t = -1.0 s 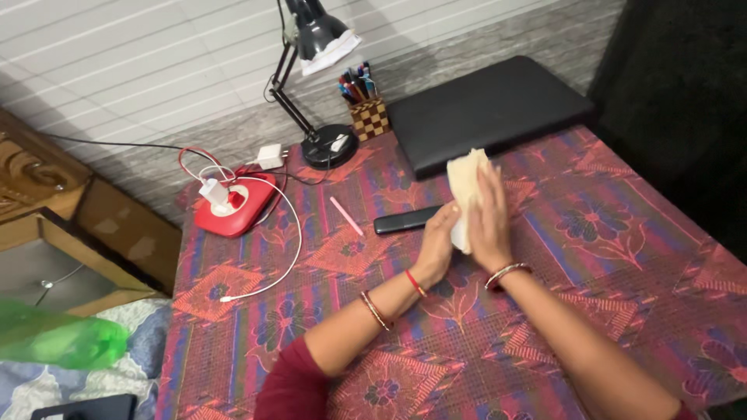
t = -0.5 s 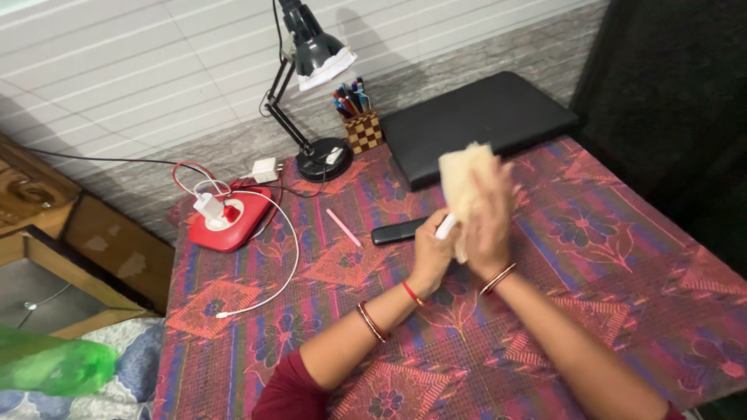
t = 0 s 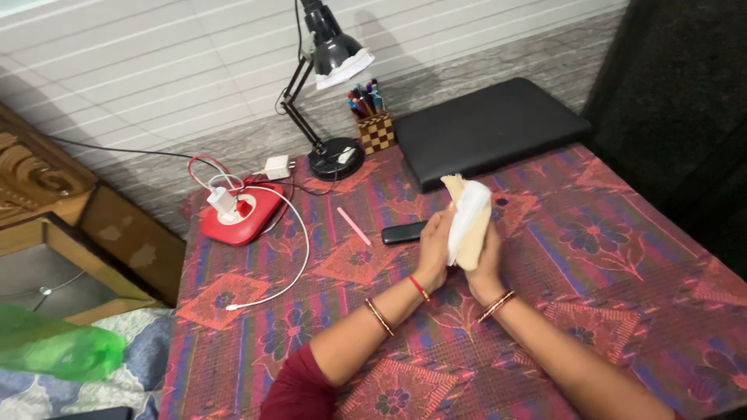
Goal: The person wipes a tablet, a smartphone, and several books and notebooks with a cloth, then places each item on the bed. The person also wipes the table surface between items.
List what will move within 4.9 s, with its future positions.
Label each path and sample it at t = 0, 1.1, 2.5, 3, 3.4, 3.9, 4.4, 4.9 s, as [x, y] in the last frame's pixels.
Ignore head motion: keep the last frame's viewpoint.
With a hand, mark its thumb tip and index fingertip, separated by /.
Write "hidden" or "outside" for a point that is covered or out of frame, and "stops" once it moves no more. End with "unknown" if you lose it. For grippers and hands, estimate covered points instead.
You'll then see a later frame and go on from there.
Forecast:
pale yellow cloth: [473, 233] [517, 208] hidden [396, 272] [421, 253] [425, 251] [429, 245] [449, 216]
white rectangular power bank: [466, 217] [450, 227] outside outside hidden hidden hidden hidden
slim black phone: [404, 233] [478, 222] outside outside hidden hidden hidden hidden
left hand: [451, 210]/[458, 212] [428, 237]/[427, 216] outside [136, 364]/[76, 365] [344, 201]/[325, 189] [382, 123]/[371, 109] [431, 142]/[402, 143] [440, 154]/[430, 155]
right hand: [471, 220]/[469, 205] [531, 209]/[525, 187] unknown

